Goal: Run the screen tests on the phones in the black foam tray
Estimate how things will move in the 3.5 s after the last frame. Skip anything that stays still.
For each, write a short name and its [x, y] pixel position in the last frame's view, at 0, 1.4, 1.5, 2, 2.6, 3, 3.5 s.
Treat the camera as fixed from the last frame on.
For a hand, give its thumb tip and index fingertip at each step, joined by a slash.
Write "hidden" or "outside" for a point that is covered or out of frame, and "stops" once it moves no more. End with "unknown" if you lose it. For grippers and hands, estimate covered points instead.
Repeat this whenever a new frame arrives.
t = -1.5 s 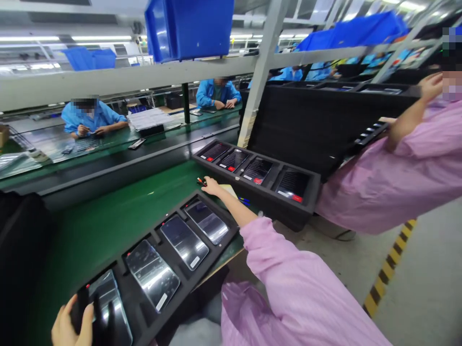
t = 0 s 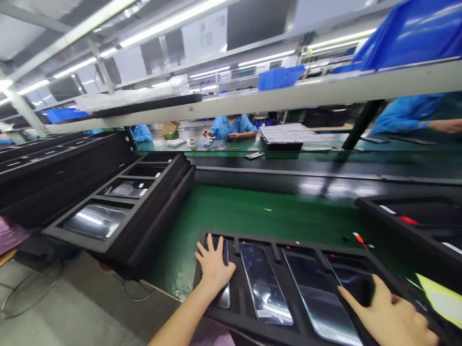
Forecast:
left hand: [228, 266]/[220, 238] [260, 280]/[281, 284] [259, 283]/[281, 282] [253, 280]/[281, 280] [246, 267]/[284, 275] [242, 277]/[271, 299] [211, 285]/[221, 286]

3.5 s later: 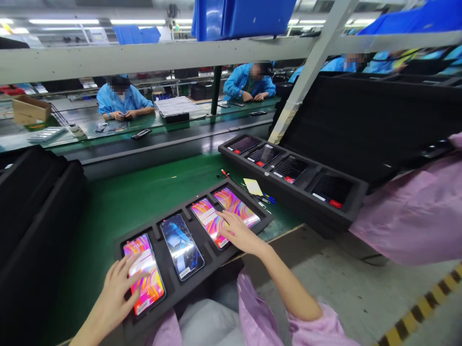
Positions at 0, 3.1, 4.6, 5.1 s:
bunch of short red and black cables: [224, 174] hidden [224, 307] [213, 314]
smartphone: [144, 273] [144, 273] [175, 278] [176, 283]
left hand: [133, 280]/[145, 272] [142, 313]/[136, 294] [197, 271]/[184, 275] [198, 276]/[186, 280]

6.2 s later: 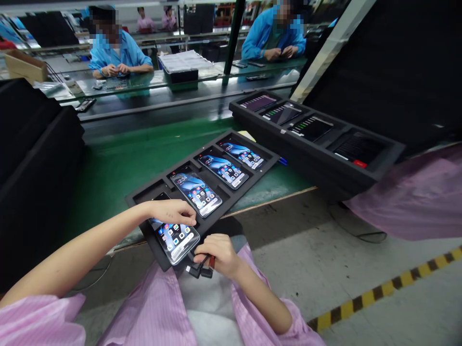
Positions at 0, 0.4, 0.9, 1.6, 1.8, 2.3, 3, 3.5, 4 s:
bunch of short red and black cables: [204, 265] [245, 232] [243, 211] [234, 228] [232, 227] [235, 223] [271, 195] stops
smartphone: [196, 190] [196, 190] [197, 192] [207, 201] [206, 202] [208, 200] stops
smartphone: [223, 167] [223, 167] [223, 167] [223, 167] [223, 167] [223, 167] [231, 168] [239, 166] [260, 164]
left hand: [199, 226]/[186, 227] [198, 223]/[187, 228] [219, 198]/[216, 196] [232, 200]/[221, 201] [230, 201]/[220, 201] [235, 197]/[224, 200] [239, 171]/[237, 167] [253, 164]/[240, 168] [263, 168]/[247, 169]
right hand: [193, 260]/[196, 258] [245, 219]/[229, 225] [238, 212]/[232, 211] [229, 222]/[226, 227] [226, 223]/[224, 226] [230, 216]/[228, 220] [270, 189]/[255, 190] [267, 187]/[266, 204] [268, 185]/[265, 207]

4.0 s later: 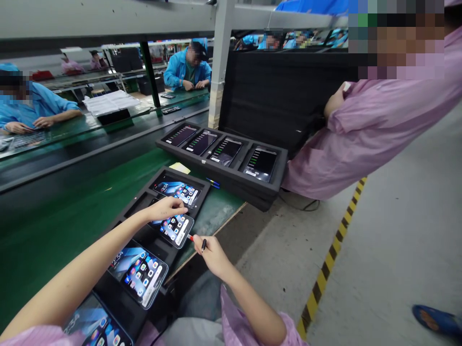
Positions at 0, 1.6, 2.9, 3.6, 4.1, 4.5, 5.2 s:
black foam tray with four phone slots: [148, 250] [148, 250] [148, 250] [148, 250] [148, 250] [136, 260] [127, 259]
bunch of short red and black cables: [200, 242] [229, 223] [206, 237] [205, 234] [201, 241] [175, 264] [175, 264]
smartphone: [170, 224] [145, 242] stops
smartphone: [175, 189] [175, 200] [184, 220] [185, 222] [176, 210] stops
left hand: [190, 211]/[178, 215] [197, 235]/[194, 228] [170, 235]/[196, 215] [174, 236]/[198, 214] [145, 255]/[157, 218] outside outside/[22, 345]
right hand: [194, 233]/[202, 254] [232, 223]/[221, 229] [204, 242]/[204, 242] [204, 237]/[207, 238] [214, 236]/[213, 229] unknown

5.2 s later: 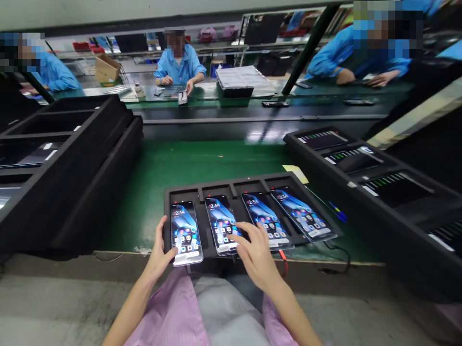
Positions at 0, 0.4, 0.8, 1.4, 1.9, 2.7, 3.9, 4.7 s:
left hand: [176, 245]/[164, 218] [174, 238]/[163, 217] [177, 233]/[163, 213] [176, 234]/[162, 214] [181, 231]/[171, 213] [190, 255]/[201, 239] [177, 235]/[184, 227] [188, 255]/[199, 241]
right hand: [239, 244]/[225, 237] [243, 240]/[231, 235] [298, 238]/[281, 230] [320, 237]/[313, 225] [251, 243]/[235, 234] [255, 238]/[242, 234] [338, 230]/[329, 220] [292, 242]/[273, 229]

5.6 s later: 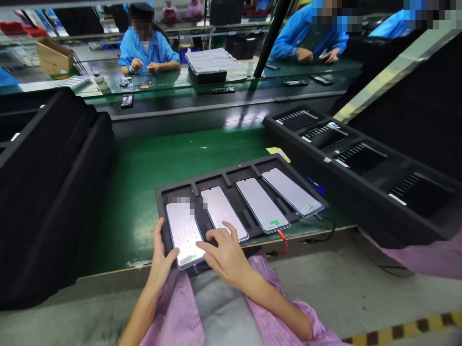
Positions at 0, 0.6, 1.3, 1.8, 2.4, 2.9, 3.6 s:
left hand: [176, 245]/[162, 220] [178, 245]/[162, 221] [176, 241]/[162, 220] [178, 242]/[162, 220] [173, 241]/[162, 220] [222, 249]/[226, 233] [221, 244]/[223, 231]
right hand: [207, 251]/[197, 246] [203, 248]/[197, 245] [195, 249]/[192, 244] [203, 248]/[199, 248] [225, 241]/[211, 236] [254, 232]/[239, 228] [244, 231]/[235, 226]

